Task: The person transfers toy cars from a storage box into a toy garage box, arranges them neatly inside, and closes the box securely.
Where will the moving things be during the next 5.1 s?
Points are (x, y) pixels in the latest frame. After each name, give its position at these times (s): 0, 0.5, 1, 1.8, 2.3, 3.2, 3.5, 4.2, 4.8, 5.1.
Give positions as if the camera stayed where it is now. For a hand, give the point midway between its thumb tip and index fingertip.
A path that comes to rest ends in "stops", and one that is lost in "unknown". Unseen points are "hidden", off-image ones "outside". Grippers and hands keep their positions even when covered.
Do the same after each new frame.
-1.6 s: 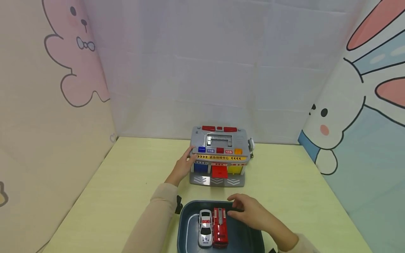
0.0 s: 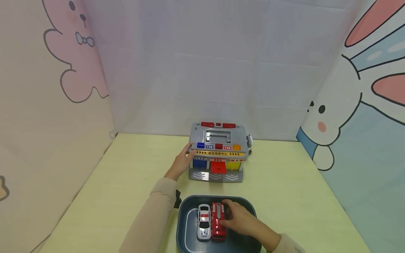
red toy fire truck: (218, 221) (218, 222) (219, 221) (221, 219) (223, 216) (232, 200) (233, 197) (237, 188) (237, 182) (236, 179)
right hand: (219, 213) (219, 217) (219, 220) (222, 218) (224, 215) (234, 198) (236, 193) (240, 183) (239, 177) (238, 176)

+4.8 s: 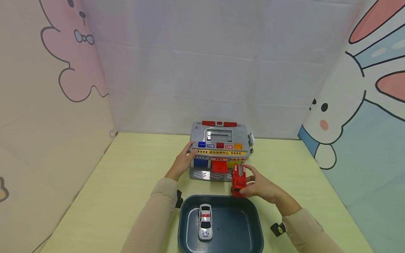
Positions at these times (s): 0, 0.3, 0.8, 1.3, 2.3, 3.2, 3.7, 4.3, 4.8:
red toy fire truck: (239, 181) (238, 179) (234, 179) (232, 179) (223, 180) (219, 180) (219, 179) stops
right hand: (241, 177) (240, 175) (236, 176) (233, 177) (225, 177) (222, 176) stops

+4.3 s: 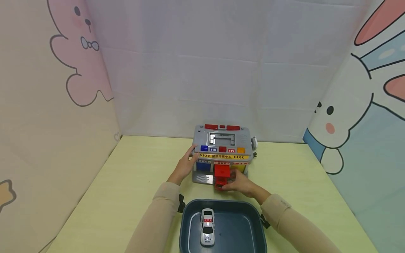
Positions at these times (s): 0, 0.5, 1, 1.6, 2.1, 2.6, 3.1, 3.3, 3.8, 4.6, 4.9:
right hand: (224, 179) (225, 177) (224, 178) (225, 178) (224, 178) (223, 178) (224, 176) (225, 175) (226, 173) (229, 172) (228, 170)

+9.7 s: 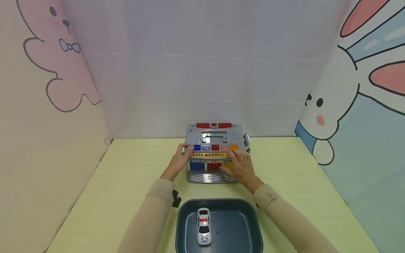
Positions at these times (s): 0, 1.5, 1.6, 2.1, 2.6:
right hand: (223, 160) (237, 147) stops

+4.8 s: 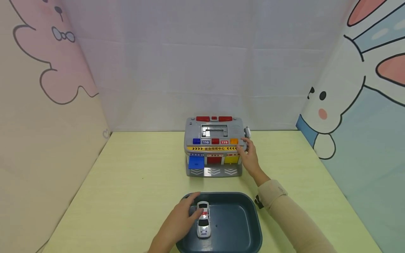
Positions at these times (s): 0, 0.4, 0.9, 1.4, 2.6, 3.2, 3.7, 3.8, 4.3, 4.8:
white toy police car: (203, 219) (203, 219) (204, 220) (205, 219) (207, 217) (197, 204) (184, 190) (183, 188) (180, 181) (183, 179)
left hand: (202, 202) (206, 211) (205, 215) (206, 214) (209, 213) (197, 199) (183, 184) (182, 182) (179, 177) (182, 174)

